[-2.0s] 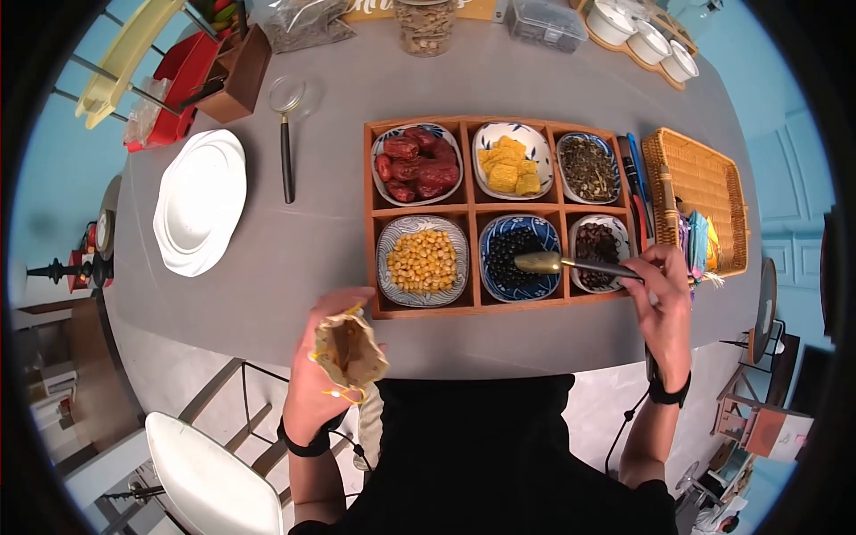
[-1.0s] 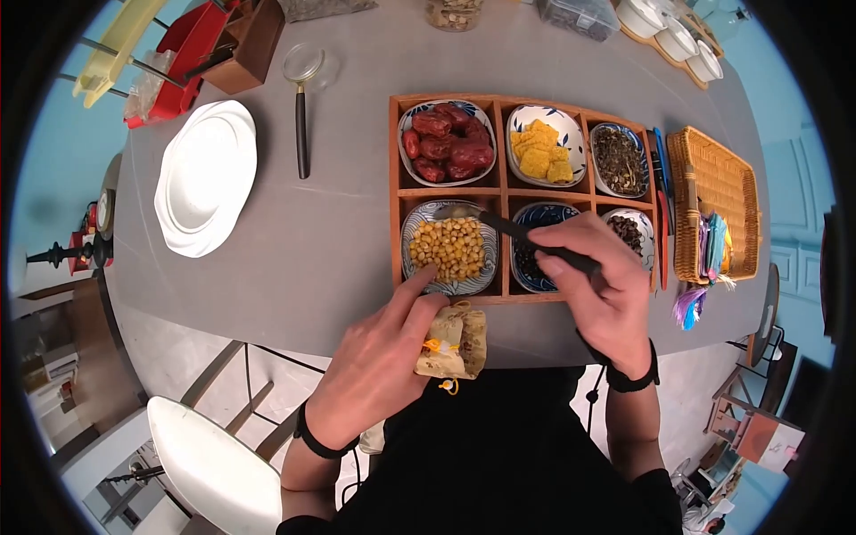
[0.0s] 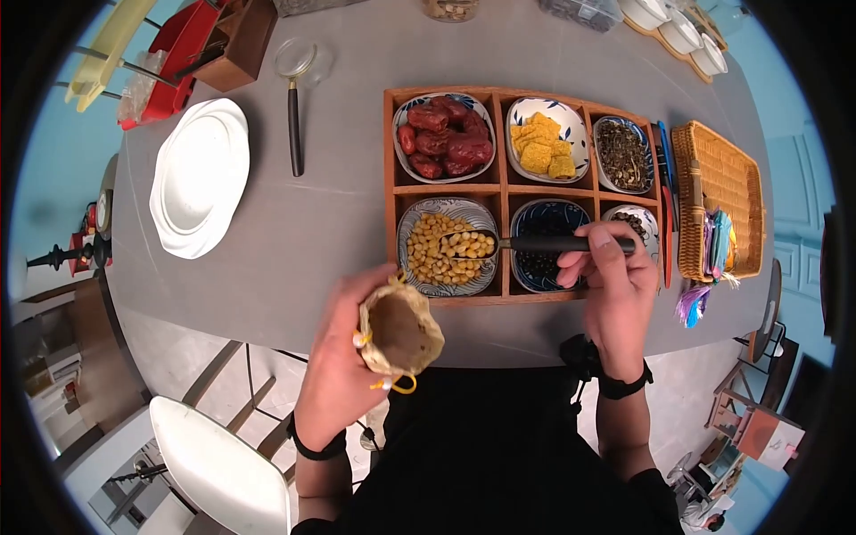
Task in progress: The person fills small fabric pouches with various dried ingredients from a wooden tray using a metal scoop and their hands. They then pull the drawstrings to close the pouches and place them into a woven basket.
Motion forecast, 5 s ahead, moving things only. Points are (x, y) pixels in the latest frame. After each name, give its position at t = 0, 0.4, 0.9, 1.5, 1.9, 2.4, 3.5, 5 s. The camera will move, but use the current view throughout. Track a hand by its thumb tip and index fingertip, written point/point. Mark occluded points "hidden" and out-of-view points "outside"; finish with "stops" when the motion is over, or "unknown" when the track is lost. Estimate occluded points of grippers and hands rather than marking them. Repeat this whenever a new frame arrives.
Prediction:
black-handled brass scoop: (532, 243) (537, 278) (514, 229) (520, 251) (511, 251) (556, 265) (511, 228) (523, 301)
beige drawstring pouch: (400, 330) (414, 298) (386, 341) (448, 346) (436, 350) (394, 316) (430, 341) (420, 319)
left hand: (418, 355)/(393, 281) (409, 323)/(396, 250) (405, 356)/(389, 290) (420, 361)/(424, 309) (419, 365)/(421, 309) (404, 335)/(382, 280) (413, 352)/(415, 304) (401, 333)/(398, 274)
right hand: (598, 230)/(578, 231) (618, 270)/(601, 264) (564, 251)/(554, 228) (557, 261)/(551, 246) (565, 237)/(549, 241) (649, 253)/(625, 253) (545, 262)/(534, 239) (591, 327)/(583, 317)

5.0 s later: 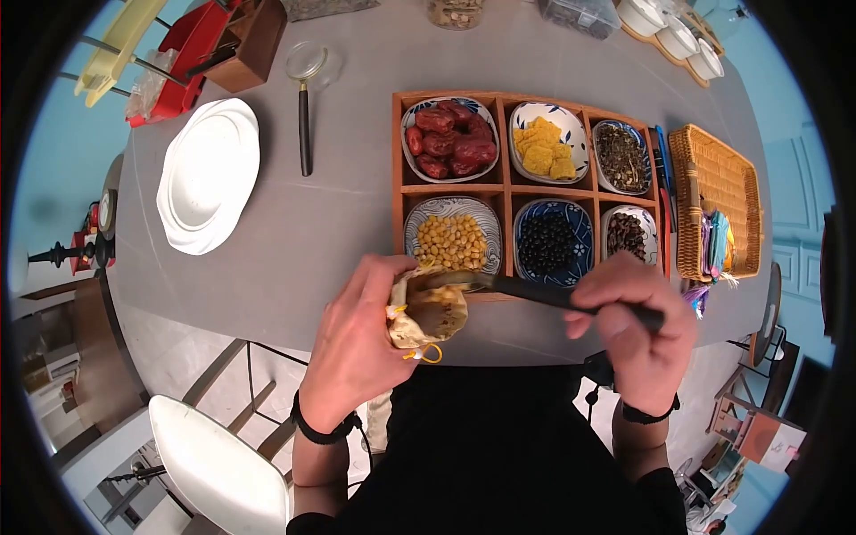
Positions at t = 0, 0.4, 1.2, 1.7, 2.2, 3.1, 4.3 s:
black-handled brass scoop: (528, 289) (523, 234) (511, 260) (546, 256) (554, 272) (512, 258) (533, 243)
beige drawstring pouch: (427, 313) (433, 329) (444, 332) (410, 327) (414, 320) (442, 331) (431, 333)
left hand: (408, 328)/(407, 269) (417, 336)/(420, 286) (416, 346)/(429, 294) (409, 342)/(403, 288) (406, 336)/(398, 281) (416, 343)/(425, 295) (414, 347)/(419, 297)
right hand: (594, 313)/(586, 303) (554, 277)/(551, 253) (554, 248)/(538, 250) (623, 243)/(595, 246) (656, 295)/(630, 278) (553, 250)/(537, 249) (570, 267)/(564, 249)

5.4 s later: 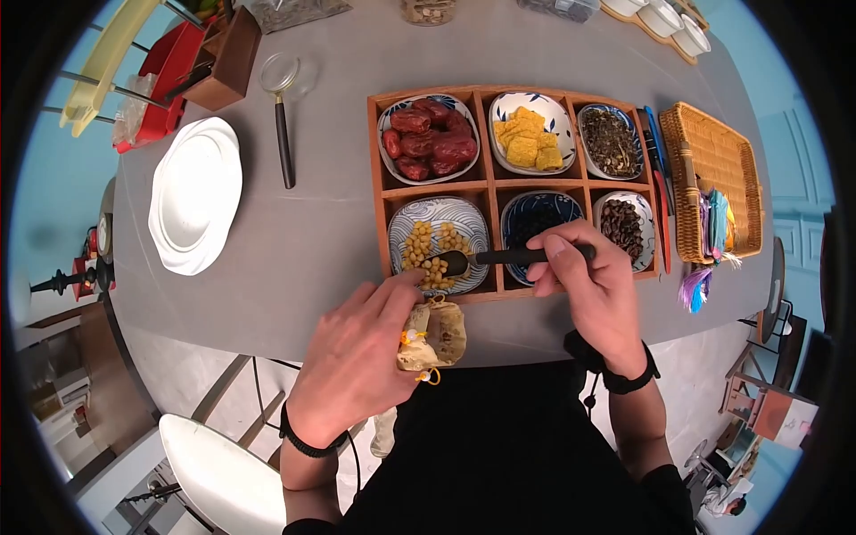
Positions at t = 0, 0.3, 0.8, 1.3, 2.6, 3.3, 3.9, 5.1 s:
black-handled brass scoop: (504, 257) (502, 256) (557, 260) (548, 246) hidden hidden (518, 251) (518, 251)
beige drawstring pouch: (432, 337) (426, 341) (405, 320) (306, 291) (620, 283) (591, 291) (596, 316) hidden
left hand: (406, 349)/(412, 303) (407, 353)/(409, 305) (404, 339)/(388, 286) (364, 305)/(338, 256) (574, 289)/(572, 222) (545, 263)/(550, 253) (480, 304)/(491, 288) (735, 335)/(747, 300)
right hand: (550, 243)/(533, 248) (553, 233)/(531, 244) (674, 240)/(631, 250) (598, 273)/(595, 258) (653, 310)/(664, 292) (636, 320)/(643, 300) (683, 312)/(687, 285) (663, 325)/(684, 302)

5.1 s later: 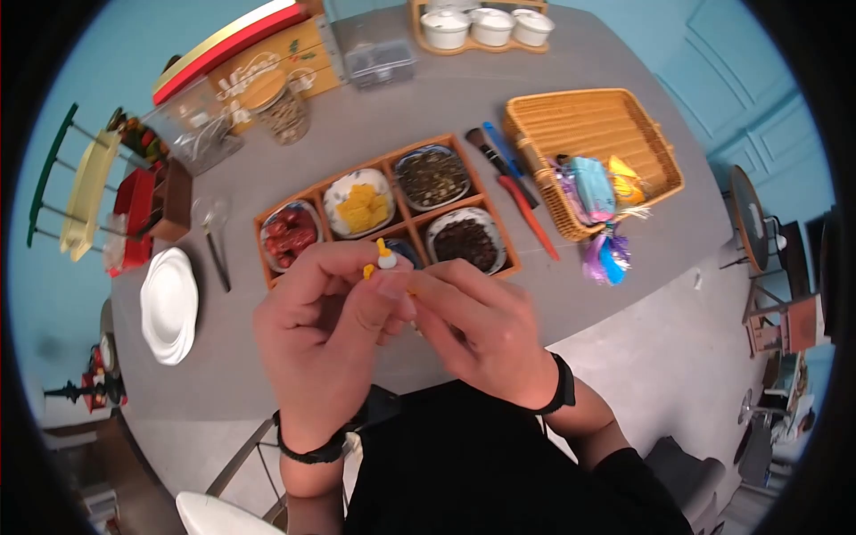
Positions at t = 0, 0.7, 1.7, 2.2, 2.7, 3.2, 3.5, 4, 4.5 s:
black-handled brass scoop: (365, 296) (365, 296) (365, 296) (365, 296) (365, 296) (365, 296) (365, 296) (365, 296) (336, 287)
beige drawstring pouch: hidden (544, 51) (527, 115) stops
light blue drawstring pouch: (594, 187) (594, 187) (594, 187) (610, 187) (488, 335) (409, 366) (308, 411) (370, 399) (438, 407)
left hand: (379, 283)/(376, 250) (352, 337)/(345, 281) (321, 320)/(321, 306) (326, 353)/(318, 351) (484, 406)/(468, 309) (438, 402)/(426, 342) (351, 439)/(327, 371) (385, 437)/(383, 379) (433, 446)/(442, 388)
right hand: (419, 307)/(409, 280) (524, 13)/(524, 20) (559, 102)/(560, 103) (616, 175)/(617, 168) (506, 363)/(500, 358) (431, 383)/(411, 363) (412, 281)/(401, 262) (408, 301)/(404, 280) (337, 301)/(352, 290)

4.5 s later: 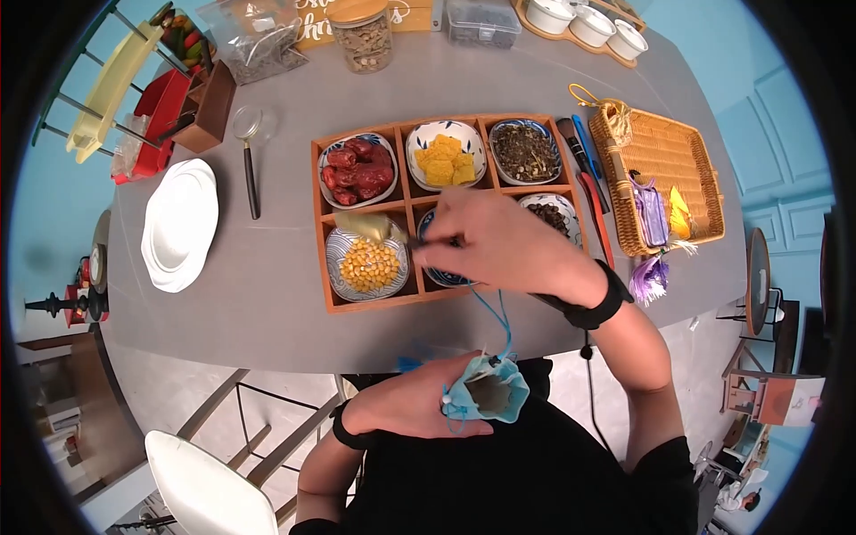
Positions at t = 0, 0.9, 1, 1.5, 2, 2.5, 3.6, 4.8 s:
black-handled brass scoop: (415, 242) (580, 228) (595, 232) (522, 317) (479, 325) (538, 228) (534, 243) (516, 213)
light blue drawstring pouch: (487, 392) (394, 344) (401, 337) (436, 321) (443, 328) (433, 320) (397, 305) (456, 319)
left hand: (486, 435)/(504, 375) (441, 362)/(419, 301) (446, 358)/(416, 298) (456, 348)/(424, 285) (477, 362)/(461, 302) (468, 351)/(451, 299) (442, 328)/(414, 278) (458, 339)/(447, 269)
right hand: (425, 260)/(437, 250) (617, 261)/(614, 236) (638, 260)/(634, 242) (559, 335)/(554, 313) (527, 356)/(512, 330) (573, 243)/(568, 223) (583, 225)/(562, 231) (543, 229)/(537, 209)

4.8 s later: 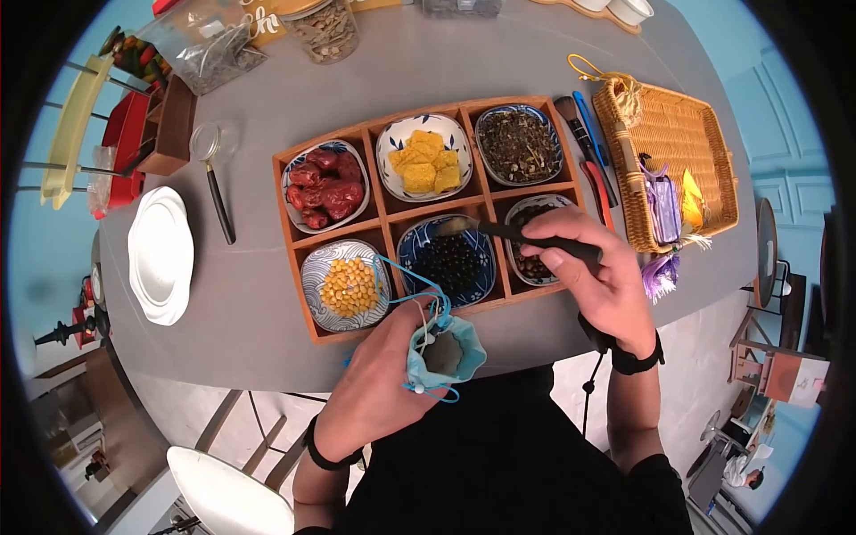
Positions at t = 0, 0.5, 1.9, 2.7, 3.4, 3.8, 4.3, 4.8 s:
black-handled brass scoop: (508, 233) (505, 272) (508, 287) (507, 271) (513, 327) (491, 242) (509, 274) (516, 266)
light blue drawstring pouch: (444, 353) (453, 345) (436, 354) (440, 355) (410, 340) (431, 353) (454, 349) (418, 357)
left hand: (447, 370)/(431, 298) (454, 376)/(438, 296) (437, 366)/(422, 305) (440, 374)/(424, 311) (436, 355)/(396, 310) (434, 362)/(412, 307) (446, 373)/(432, 312) (430, 375)/(403, 319)
right hand: (540, 256)/(532, 234) (541, 260)/(528, 261) (535, 306)/(529, 285) (547, 255)/(529, 258) (606, 354)/(586, 332) (524, 261)/(511, 244) (542, 276)/(530, 264) (576, 248)/(551, 252)

